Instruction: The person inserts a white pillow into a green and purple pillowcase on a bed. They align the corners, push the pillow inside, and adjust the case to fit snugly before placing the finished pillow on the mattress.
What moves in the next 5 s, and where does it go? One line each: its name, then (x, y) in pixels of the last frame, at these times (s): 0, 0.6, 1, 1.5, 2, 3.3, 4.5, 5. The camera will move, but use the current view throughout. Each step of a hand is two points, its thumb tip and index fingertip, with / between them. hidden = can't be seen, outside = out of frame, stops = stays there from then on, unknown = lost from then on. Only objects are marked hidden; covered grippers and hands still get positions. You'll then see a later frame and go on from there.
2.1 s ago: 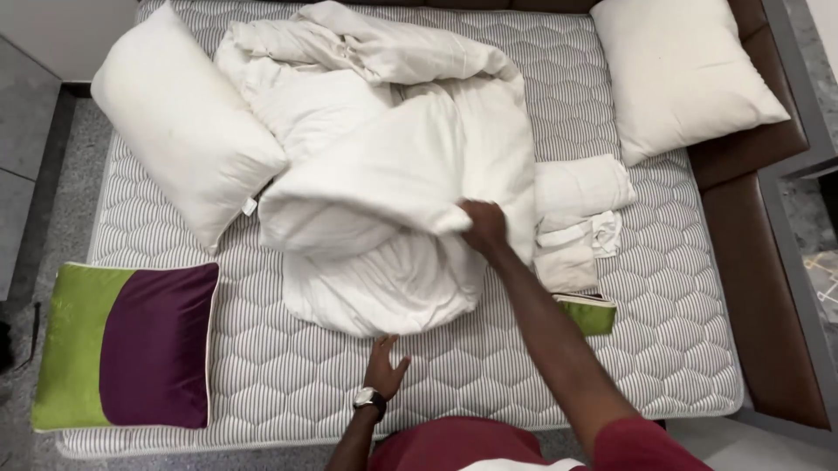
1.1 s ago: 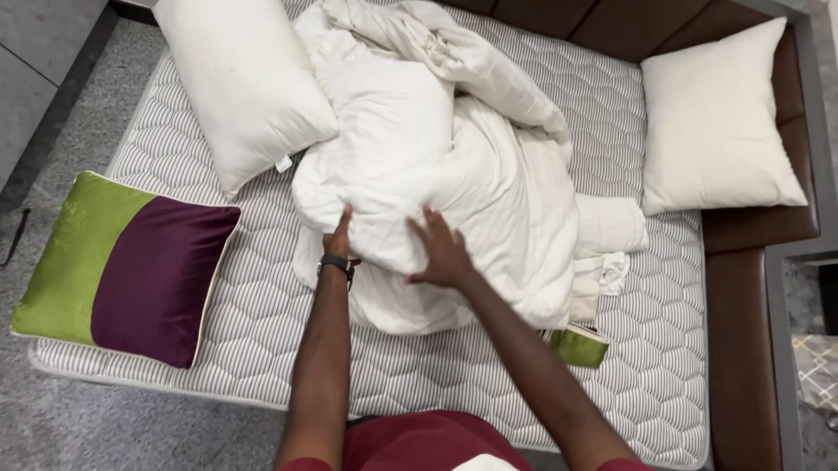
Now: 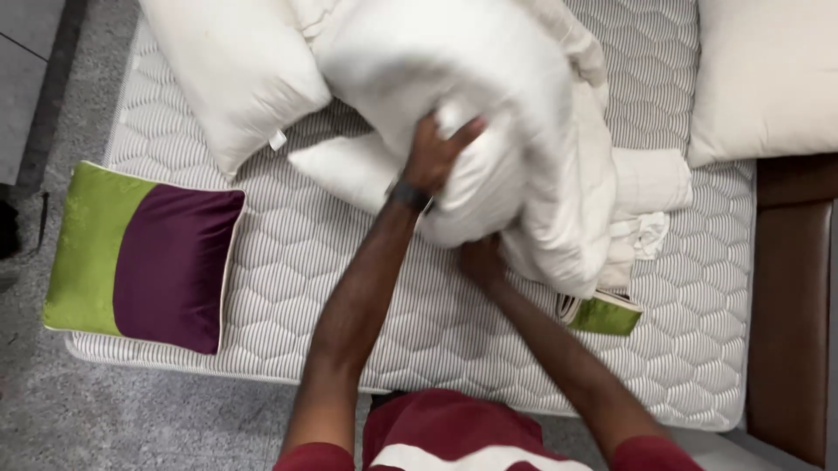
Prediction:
white duvet: (478, 118) (531, 62) (511, 115) stops
small white square pillow: (373, 177) (428, 105) (454, 201) (450, 300) (450, 299) (424, 266) (428, 265) (430, 271)
green and purple pillowcase with cream back: (602, 314) (602, 314) (602, 314) (602, 314) (602, 314) (580, 323) (525, 355) (528, 343)
left hand: (471, 113)/(465, 97) (420, 159)/(365, 101) (427, 224)/(429, 194) (439, 353)/(438, 337) (377, 330)/(377, 309) (413, 356)/(405, 330) (370, 321)/(347, 293) (417, 315)/(411, 305)
right hand: (448, 267)/(439, 229) (557, 23)/outside (545, 203)/(599, 189) (523, 324)/(514, 319) (554, 322)/(526, 304) (523, 331)/(538, 310) (486, 378)/(488, 372) (481, 335)/(489, 331)

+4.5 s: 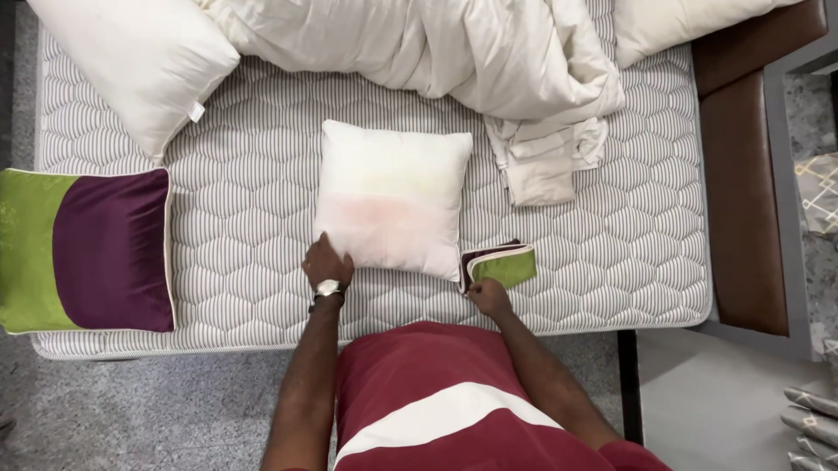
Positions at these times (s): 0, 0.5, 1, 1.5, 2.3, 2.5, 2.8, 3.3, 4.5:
small white square pillow: (393, 199) (394, 201) (394, 201) (396, 209) (383, 190) (376, 187) stops
green and purple pillowcase with cream back: (500, 266) (498, 250) (505, 258) (500, 260) (484, 261) (468, 234) (429, 185) (402, 215) (398, 240)
left hand: (348, 258)/(320, 237) (389, 241)/(381, 234) (391, 234)/(383, 236) (395, 252)/(387, 234) (415, 252)/(404, 220) (431, 245)/(412, 211) (390, 203)/(428, 197) (360, 253)/(353, 243) (367, 257)/(361, 264)
right hand: (468, 294)/(470, 290) (454, 253)/(462, 250) (464, 257)/(482, 231) (438, 263)/(447, 254) (475, 238)/(483, 242) (487, 187)/(487, 179) (409, 262)/(401, 248) (432, 262)/(433, 245) (414, 290)/(408, 267)

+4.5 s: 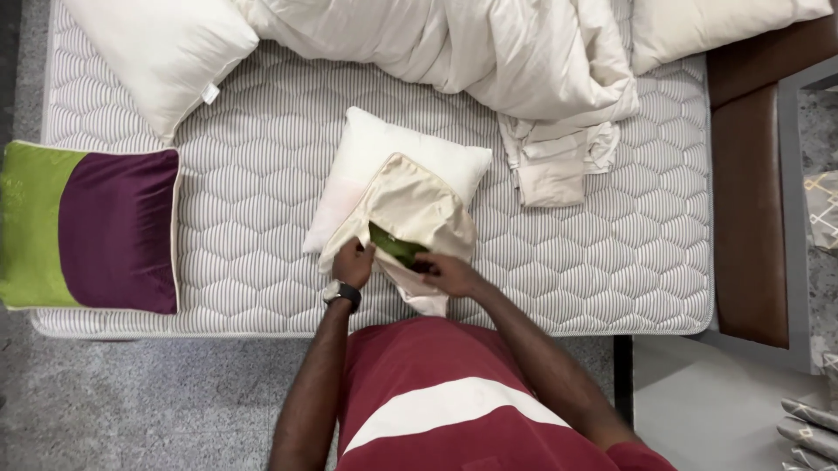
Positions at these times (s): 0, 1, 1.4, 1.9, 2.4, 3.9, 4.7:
small white square pillow: (393, 183) (393, 183) (393, 183) (393, 183) (418, 183) (513, 238) (492, 238)
green and purple pillowcase with cream back: (406, 229) (404, 212) (401, 214) (400, 214) (356, 202) (426, 251) (335, 206)
left hand: (374, 245)/(367, 252) (396, 242)/(377, 221) (377, 230)/(372, 234) (386, 220)/(385, 231) (304, 157)/(312, 176) (363, 264)/(358, 263) (380, 282)/(374, 284)
right hand: (420, 280)/(415, 256) (430, 240)/(429, 220) (430, 248)/(437, 232) (419, 260)/(404, 252) (451, 220)/(477, 210) (552, 288)/(557, 291) (546, 290)/(560, 274)

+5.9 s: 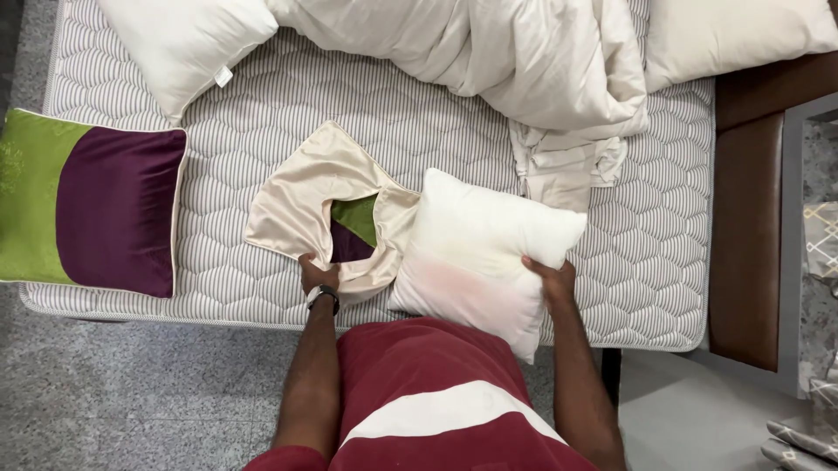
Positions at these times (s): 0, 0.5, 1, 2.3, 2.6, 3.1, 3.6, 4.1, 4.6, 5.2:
small white square pillow: (482, 259) (497, 220) (457, 251) (429, 268) (432, 276) (435, 273) (437, 276) (440, 270) (442, 266) (446, 257)
green and purple pillowcase with cream back: (334, 212) (340, 217) (331, 219) (313, 241) (311, 245) (311, 241) (350, 202) (373, 194) (361, 211) (360, 205)
left hand: (341, 264)/(312, 255) (327, 258)/(318, 261) (332, 282)/(329, 276) (355, 255)/(353, 236) (367, 212)/(369, 205) (360, 247)/(350, 226) (386, 188)/(393, 176) (386, 223)/(399, 208) (319, 277)/(313, 268) (365, 269)/(354, 240)
right hand: (524, 260)/(534, 250) (486, 264)/(498, 261) (433, 278)/(436, 261) (422, 243)/(443, 225) (419, 247)/(442, 225) (424, 250)/(441, 218) (430, 268)/(431, 224) (433, 246)/(450, 205) (448, 238)/(471, 208) (415, 324)/(384, 294)

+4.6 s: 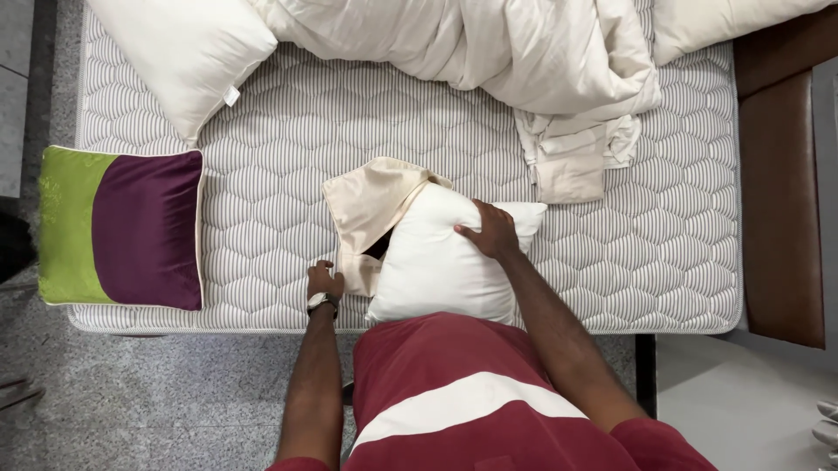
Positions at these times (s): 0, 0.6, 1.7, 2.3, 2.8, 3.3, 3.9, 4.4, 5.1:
small white square pillow: (449, 258) (452, 248) (456, 209) (457, 209) (453, 206) (425, 236) (438, 231) (436, 248) (433, 246)
green and purple pillowcase with cream back: (369, 209) (366, 203) (356, 212) (360, 210) (358, 205) (394, 163) (378, 186) (376, 196) (374, 195)
left hand: (333, 276)/(327, 268) (376, 265)/(364, 238) (367, 272)/(365, 251) (384, 252)/(368, 262) (369, 257)/(356, 254) (372, 236)/(364, 222) (386, 217)/(393, 224) (374, 233)/(383, 244) (362, 248)/(375, 253)
right hand: (454, 229)/(475, 198) (426, 316)/(394, 288) (441, 257)/(437, 225) (467, 265)/(428, 260) (464, 240)/(450, 218) (411, 268)/(408, 233) (401, 230)/(391, 198) (396, 248)/(391, 229) (391, 267)/(379, 249)

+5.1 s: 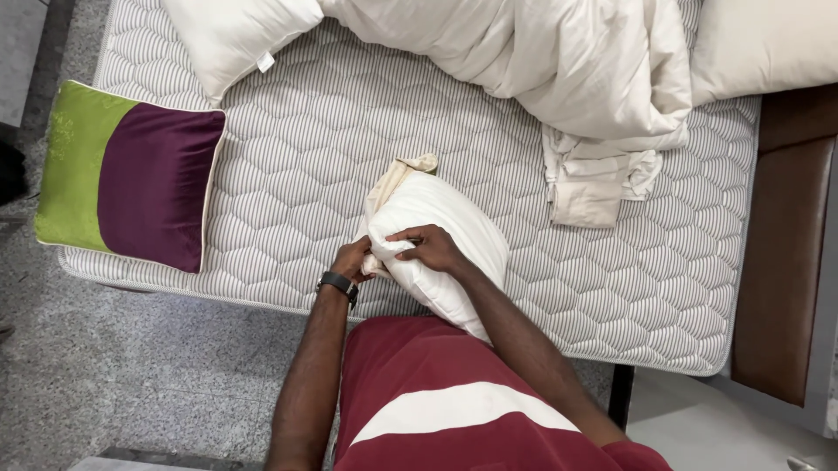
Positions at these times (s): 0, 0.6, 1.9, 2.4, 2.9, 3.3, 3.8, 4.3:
small white square pillow: (441, 245) (440, 245) (443, 244) (434, 253) (441, 243) (396, 241) (416, 251) (418, 255)
green and purple pillowcase with cream back: (389, 186) (387, 188) (363, 205) (355, 223) (357, 222) (335, 136) (368, 136) (378, 134)
left hand: (369, 235)/(380, 243) (368, 227)/(379, 238) (387, 246)/(378, 243) (363, 277)/(353, 277) (372, 255)/(361, 245) (349, 180)/(353, 164) (387, 168)/(387, 154) (405, 174)/(397, 164)
right hand: (396, 259)/(387, 239) (393, 259)/(384, 238) (385, 243)/(380, 236) (476, 215)/(504, 203) (477, 218)/(483, 212) (418, 317)/(427, 307) (440, 232)/(437, 228) (429, 165)/(430, 159)

